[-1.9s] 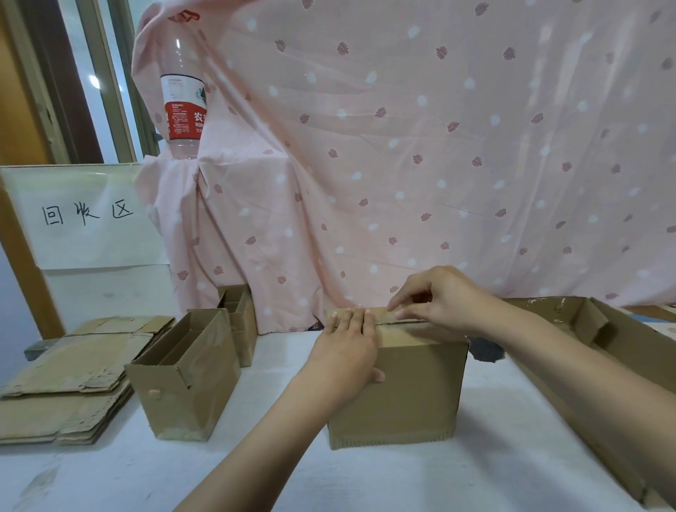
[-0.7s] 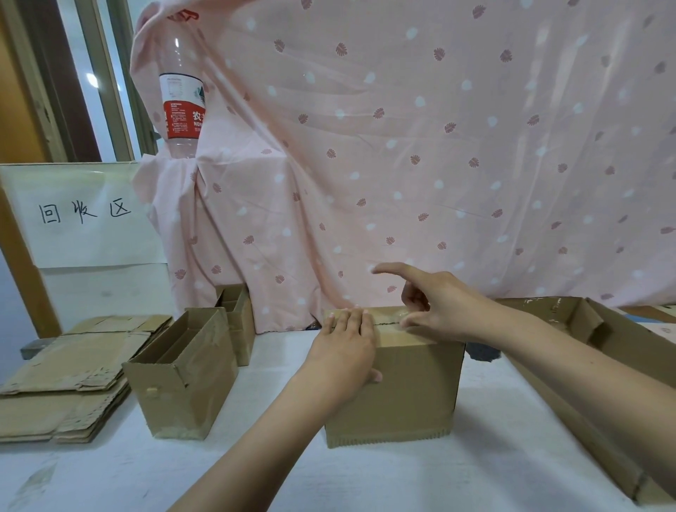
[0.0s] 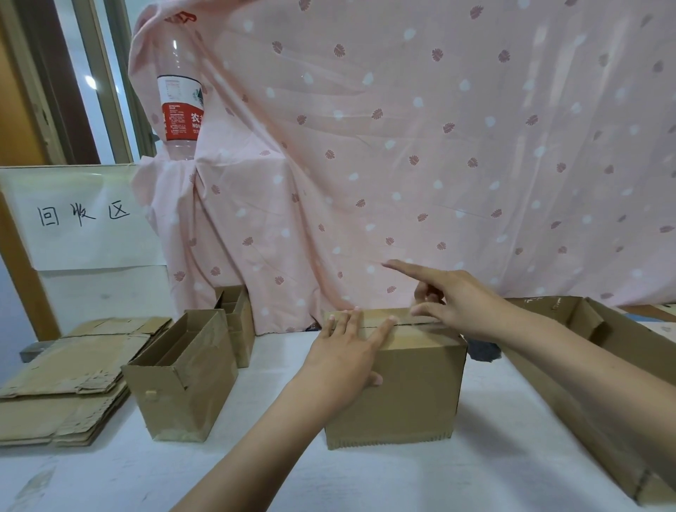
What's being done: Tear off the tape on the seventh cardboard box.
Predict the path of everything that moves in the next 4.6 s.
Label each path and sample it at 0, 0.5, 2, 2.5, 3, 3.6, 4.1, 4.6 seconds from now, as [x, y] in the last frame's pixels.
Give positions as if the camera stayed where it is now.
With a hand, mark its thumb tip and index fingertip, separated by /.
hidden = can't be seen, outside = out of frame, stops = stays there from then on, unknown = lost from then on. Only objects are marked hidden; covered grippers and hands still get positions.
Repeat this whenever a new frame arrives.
brown cardboard box with notched flaps: [393, 380] [393, 380] [384, 382] [376, 384] [371, 387] stops
crumpled yellowish clear tape: [414, 317] [413, 313] [427, 318] [430, 320] [435, 323] [446, 325] [443, 332] [454, 323]
left hand: [381, 369]/[392, 307] [382, 369]/[393, 308] [368, 372]/[385, 311] [361, 374]/[380, 314] [374, 380]/[370, 320] [386, 374]/[371, 316] stops
right hand: [411, 309]/[385, 283] [411, 301]/[403, 311] [429, 319]/[440, 309] [432, 324]/[432, 315] [425, 334]/[430, 319] [431, 330]/[432, 323] [440, 343]/[453, 330] [459, 331]/[453, 323]

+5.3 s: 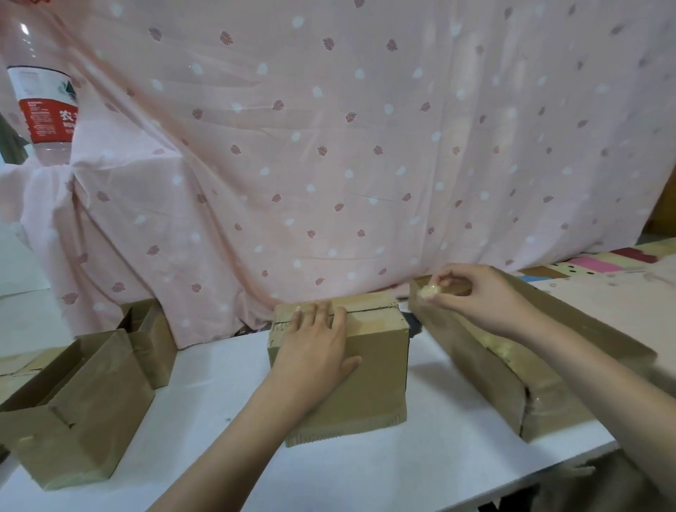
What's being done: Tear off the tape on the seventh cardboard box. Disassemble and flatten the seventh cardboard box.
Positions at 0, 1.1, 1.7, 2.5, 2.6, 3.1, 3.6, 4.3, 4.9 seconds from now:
brown cardboard box with notched flaps: [341, 367] [395, 361] [390, 363] [384, 372] [381, 374] [355, 391] [327, 405] [320, 375] [315, 375]
crumpled yellowish clear tape: [429, 290] [497, 345] [502, 347] [499, 340] [498, 339] stops
left hand: [361, 352]/[341, 309] [412, 348]/[394, 302] [404, 352]/[388, 306] [410, 351]/[381, 324] [405, 344]/[378, 324] [360, 329]/[351, 321] [283, 322]/[295, 331] [294, 353]/[272, 300] [268, 333]/[251, 332]
right hand: [427, 295]/[433, 292] [499, 349]/[494, 340] [495, 338]/[497, 332] [480, 287]/[482, 304] [459, 302]/[457, 326] [374, 301]/[390, 323] [298, 339]/[319, 336] [339, 299]/[348, 315] [340, 331]/[393, 292]

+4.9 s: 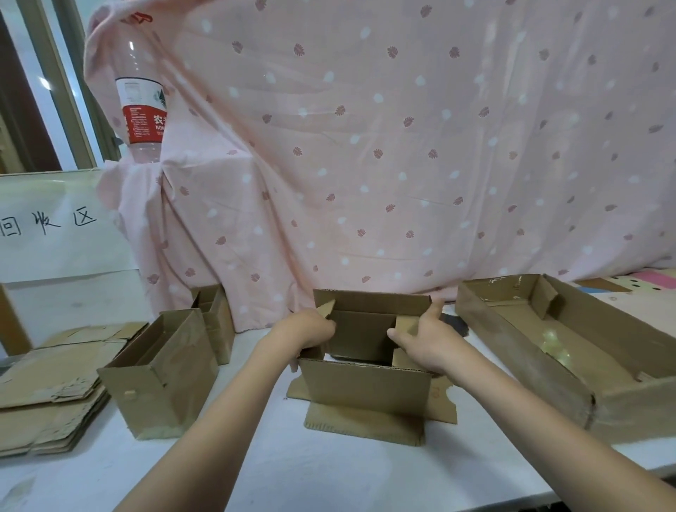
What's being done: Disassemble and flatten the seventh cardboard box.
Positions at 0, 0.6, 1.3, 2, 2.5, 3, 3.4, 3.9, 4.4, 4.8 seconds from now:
brown cardboard box with notched flaps: [370, 364] [355, 359] [369, 348] [359, 345] [348, 353] [348, 398] [357, 384] [359, 386] [360, 385] [357, 398]
left hand: [328, 321]/[310, 320] [289, 329]/[309, 340] [283, 303]/[313, 313] [314, 325]/[300, 329] [297, 331]/[299, 328] [337, 394]/[332, 370] [342, 391]/[331, 389] [350, 373]/[337, 352] [346, 375]/[330, 355] [298, 384]/[297, 379]
right hand: [395, 325]/[447, 291] [412, 318]/[412, 323] [426, 312]/[412, 347] [397, 321]/[388, 327] [398, 335]/[405, 345] [388, 338]/[394, 317] [357, 375]/[373, 356] [359, 370]/[371, 348] [360, 372]/[377, 351] [391, 368]/[398, 365]

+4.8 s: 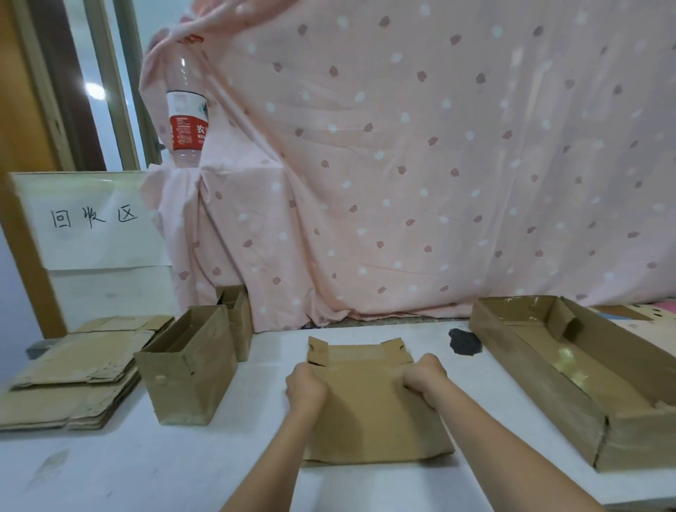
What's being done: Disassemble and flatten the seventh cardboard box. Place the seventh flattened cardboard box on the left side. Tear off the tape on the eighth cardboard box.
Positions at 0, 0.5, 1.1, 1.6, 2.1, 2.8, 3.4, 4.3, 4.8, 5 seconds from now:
brown cardboard box with notched flaps: [370, 403] [315, 346] [71, 296] [54, 364] [98, 373] [89, 374] [62, 362] stops
narrow brown cardboard box with small tab: [189, 364] [189, 364] [189, 364] [189, 364] [189, 364] [189, 364] [189, 364] [203, 364] [270, 346] [289, 343]
left hand: [313, 385]/[312, 380] [263, 346]/[261, 324] outside outside [21, 361]/[55, 340] [63, 356]/[72, 344] [51, 351]/[46, 349] [183, 328]/[189, 346] [247, 287]/[244, 328] [289, 316]/[271, 318]
right hand: [404, 377]/[411, 375] [364, 339]/[366, 325] [124, 278]/[144, 263] [108, 338]/[116, 326] [103, 347]/[132, 327] [91, 361]/[117, 338] [97, 341]/[102, 331] [209, 353]/[212, 355] [299, 355]/[277, 324] [305, 356]/[301, 313]

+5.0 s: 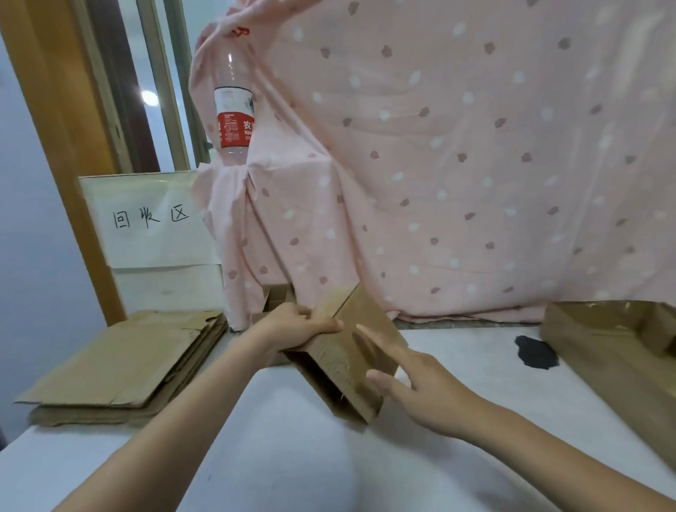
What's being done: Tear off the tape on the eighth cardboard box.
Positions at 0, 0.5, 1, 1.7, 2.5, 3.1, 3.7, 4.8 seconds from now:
narrow brown cardboard box with small tab: [343, 352] [376, 384] [371, 394] [372, 393] [378, 397] stops
left hand: [344, 323]/[323, 324] [371, 398]/[386, 319] [400, 416]/[405, 330] [420, 413]/[409, 327] [426, 411]/[409, 328] [426, 412]/[407, 327] [429, 408]/[404, 327] [429, 402]/[401, 322]
right hand: [365, 371]/[359, 322] [400, 408]/[405, 323] [425, 359]/[414, 352] [422, 346]/[423, 353] [430, 353]/[430, 358] [425, 359]/[420, 365] [418, 380]/[398, 356] [420, 381]/[420, 368]

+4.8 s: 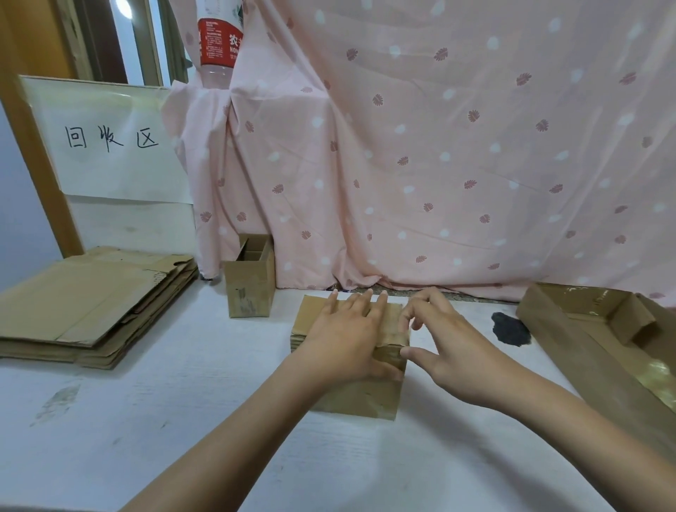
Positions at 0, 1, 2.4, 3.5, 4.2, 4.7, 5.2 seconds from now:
clear tape strip: [401, 329] [415, 334] [419, 327] [420, 331] [417, 322] [428, 332] [418, 318]
left hand: [404, 369]/[385, 285] [404, 376]/[391, 293] [406, 380]/[389, 295] [412, 376]/[392, 301] [405, 370]/[379, 284] [408, 374]/[380, 287] [406, 371]/[374, 287]
right hand: [399, 347]/[400, 334] [429, 341]/[455, 344] [412, 314]/[417, 321] [417, 305]/[428, 307] [389, 283]/[400, 311] [403, 307]/[400, 307] [423, 299]/[416, 307]

